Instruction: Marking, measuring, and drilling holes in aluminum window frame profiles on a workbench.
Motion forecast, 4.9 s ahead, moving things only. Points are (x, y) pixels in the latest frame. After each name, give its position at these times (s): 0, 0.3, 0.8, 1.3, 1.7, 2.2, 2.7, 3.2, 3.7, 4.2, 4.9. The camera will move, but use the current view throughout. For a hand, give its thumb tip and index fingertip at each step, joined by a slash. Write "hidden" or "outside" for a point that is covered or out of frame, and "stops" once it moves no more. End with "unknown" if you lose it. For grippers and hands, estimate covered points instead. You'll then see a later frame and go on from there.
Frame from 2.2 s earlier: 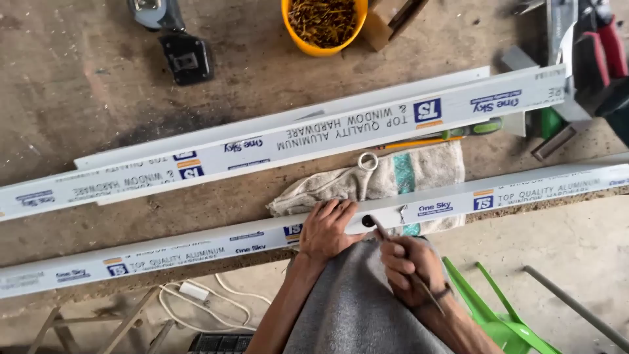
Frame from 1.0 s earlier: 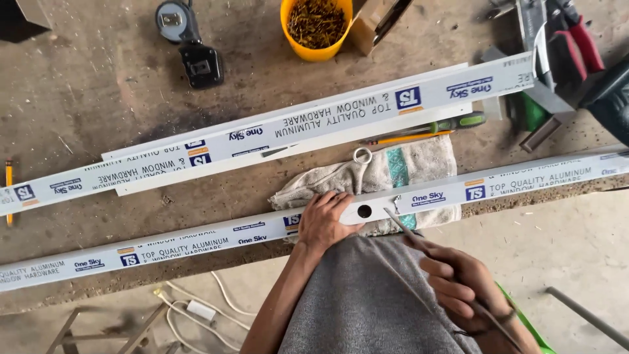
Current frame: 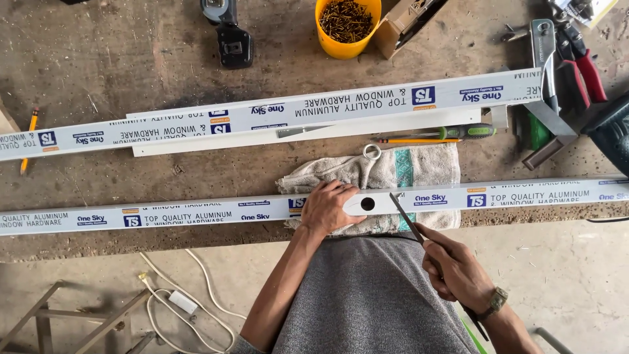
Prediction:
long dark metal file: (437, 261) (421, 263) (401, 238) (395, 228) (402, 234) (390, 226) (388, 225) (403, 233) (389, 225) (385, 231) (384, 228)
left hand: (365, 220)/(357, 189) (364, 220)/(357, 188) (366, 219)/(357, 186) (368, 212)/(358, 185) (365, 207)/(358, 182) (366, 209)/(358, 181) (365, 214)/(359, 185) (365, 215)/(356, 185) (365, 210)/(358, 183) (363, 212)/(354, 187) (362, 215)/(356, 190)
right hand: (427, 245)/(418, 221) (409, 244)/(399, 245) (388, 217)/(377, 211) (383, 210)/(384, 210) (389, 214)/(390, 213) (384, 205)/(382, 210) (382, 204)/(384, 216) (391, 214)/(378, 206) (378, 209)/(377, 221) (374, 212)/(369, 220) (368, 213)/(371, 226)

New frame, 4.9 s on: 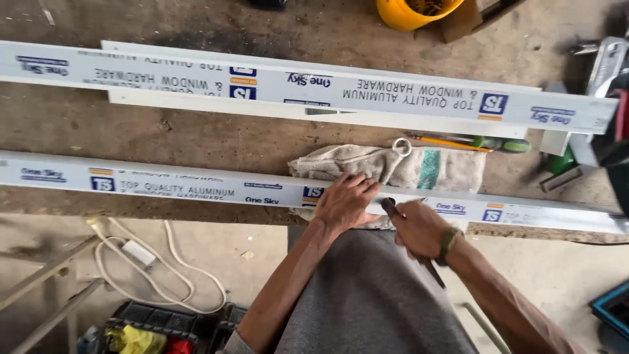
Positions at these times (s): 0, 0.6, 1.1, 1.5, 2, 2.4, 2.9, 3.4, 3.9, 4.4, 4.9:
long dark metal file: (414, 243) (431, 238) (421, 232) (420, 236) (481, 270) (493, 269) (519, 249) (495, 174) stops
left hand: (380, 215)/(379, 188) (377, 214)/(375, 186) (378, 214)/(376, 188) (378, 214)/(376, 188) (388, 222)/(378, 183) (389, 223)/(386, 184) (427, 259)/(437, 239) (376, 236)/(374, 220) (337, 215)/(341, 179) (350, 223)/(337, 182) (332, 220)/(337, 192)
right hand: (395, 221)/(394, 234) (407, 210)/(414, 227) (398, 208)/(405, 220) (409, 219)/(413, 238) (469, 254)/(460, 227) (490, 256)/(489, 231) (516, 240)/(505, 217) (505, 184)/(493, 162) (477, 212)/(488, 183) (456, 234)/(465, 202) (459, 232)/(462, 203)

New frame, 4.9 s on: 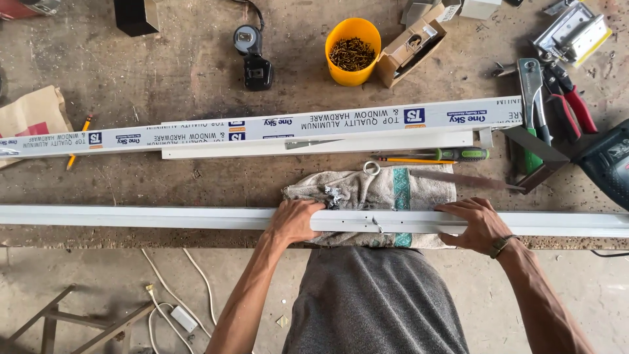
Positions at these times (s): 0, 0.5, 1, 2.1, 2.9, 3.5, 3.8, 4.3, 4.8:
steel try square with dark handle: (543, 149) (543, 149) (543, 149) (543, 149) (543, 149) (569, 124) (591, 221) (462, 199) (487, 243)
yellow pencil: (417, 161) (417, 161) (417, 161) (417, 161) (417, 161) (427, 162) (407, 154) (450, 222) (467, 270)
left hand: (320, 234)/(322, 210) (330, 235)/(322, 210) (327, 235)/(320, 212) (328, 232)/(321, 204) (389, 187)/(388, 187) (407, 164)/(408, 159) (393, 168)/(391, 166) (376, 219)/(369, 196) (332, 224)/(334, 208)
right hand: (442, 236)/(437, 208) (433, 239)/(432, 206) (434, 238)/(432, 207) (438, 237)/(438, 207) (464, 167)/(463, 164) (570, 152)/(584, 141) outside/(617, 188) (467, 208)/(452, 204) (489, 263)/(471, 253)

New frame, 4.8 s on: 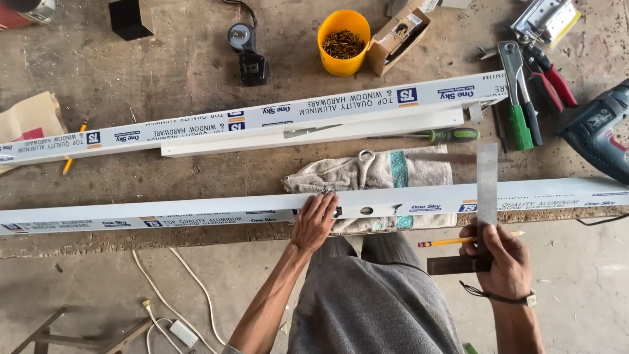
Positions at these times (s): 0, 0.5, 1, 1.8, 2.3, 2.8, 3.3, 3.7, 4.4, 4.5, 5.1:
steel try square with dark handle: (486, 211) (471, 218) (540, 173) (506, 133) (507, 130) (504, 131) (488, 137) stops
yellow pencil: (470, 239) (455, 238) (518, 188) (513, 148) (522, 142) (524, 144) (558, 145) (563, 186) (413, 214) (402, 213) (403, 214)
slotted metal lock plate: (310, 131) (310, 131) (310, 131) hidden hidden hidden (317, 135) (335, 171) (365, 208) stops
left hand: (334, 213)/(336, 196) (330, 214)/(335, 191) (359, 212)/(346, 172) (382, 14)/(389, 6) (412, 80)/(407, 54) (353, 90)/(344, 85) (303, 153)/(305, 133) (331, 180)/(339, 184) (336, 209)/(329, 200) (333, 208)/(328, 200) (348, 218)/(344, 201)
right hand: (490, 228)/(472, 223) (472, 230)/(460, 227) (533, 183)/(527, 177) (504, 141)/(514, 135) (507, 133)/(516, 131) (507, 137)/(517, 126) (554, 146)/(577, 133) (554, 184)/(579, 173) (397, 213)/(398, 191) (387, 218)/(384, 196) (389, 216)/(386, 199)

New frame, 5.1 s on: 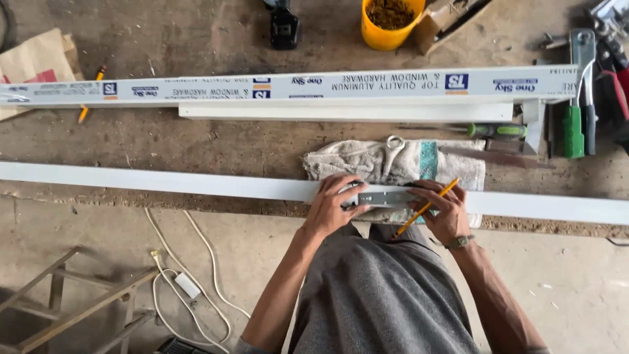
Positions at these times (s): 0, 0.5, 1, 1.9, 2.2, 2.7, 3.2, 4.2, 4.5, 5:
long white aluminum profile with a round hole: (383, 196) (385, 197) (387, 191) (387, 187) (390, 188) (387, 177) (389, 188) stops
yellow pencil: (427, 207) (429, 209) (437, 197) (435, 191) (442, 165) (441, 178) (437, 197) (430, 211) (427, 207) (430, 205)
slotted metal lock plate: (383, 199) (388, 198) (390, 185) (394, 178) (388, 166) (391, 162) (391, 162) (387, 198) stops
left hand: (368, 204)/(366, 185) (370, 210)/(370, 190) (371, 201)/(373, 179) (372, 186)/(373, 178) (365, 168)/(361, 173) (357, 155)/(357, 157) (362, 159)/(360, 164) (367, 203)/(363, 189) (363, 194)/(363, 185) (365, 196)/(363, 186)
right hand: (411, 207)/(411, 189) (410, 216)/(413, 188) (423, 210)/(424, 173) (421, 200)/(415, 172) (429, 163)/(427, 154) (439, 181)/(433, 165) (419, 208)/(425, 176) (414, 203)/(415, 191) stops

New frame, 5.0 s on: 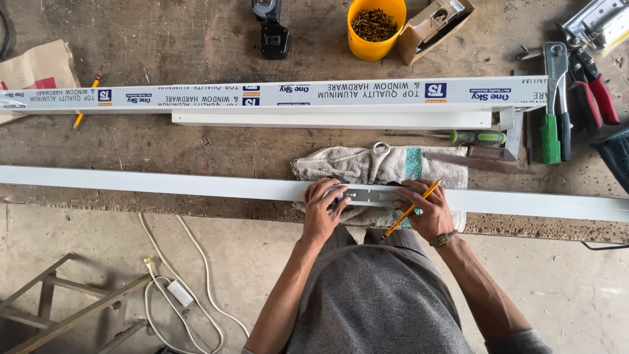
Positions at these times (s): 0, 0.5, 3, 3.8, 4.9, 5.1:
left hand: (349, 199)/(347, 189) (349, 198)/(346, 187) (341, 183)/(333, 164) (373, 234)/(377, 199) (376, 237)/(384, 200) (373, 237)/(383, 201)
right hand: (397, 202)/(397, 190) (396, 202)/(396, 190) (378, 170)/(376, 158) (403, 202)/(405, 187) stops

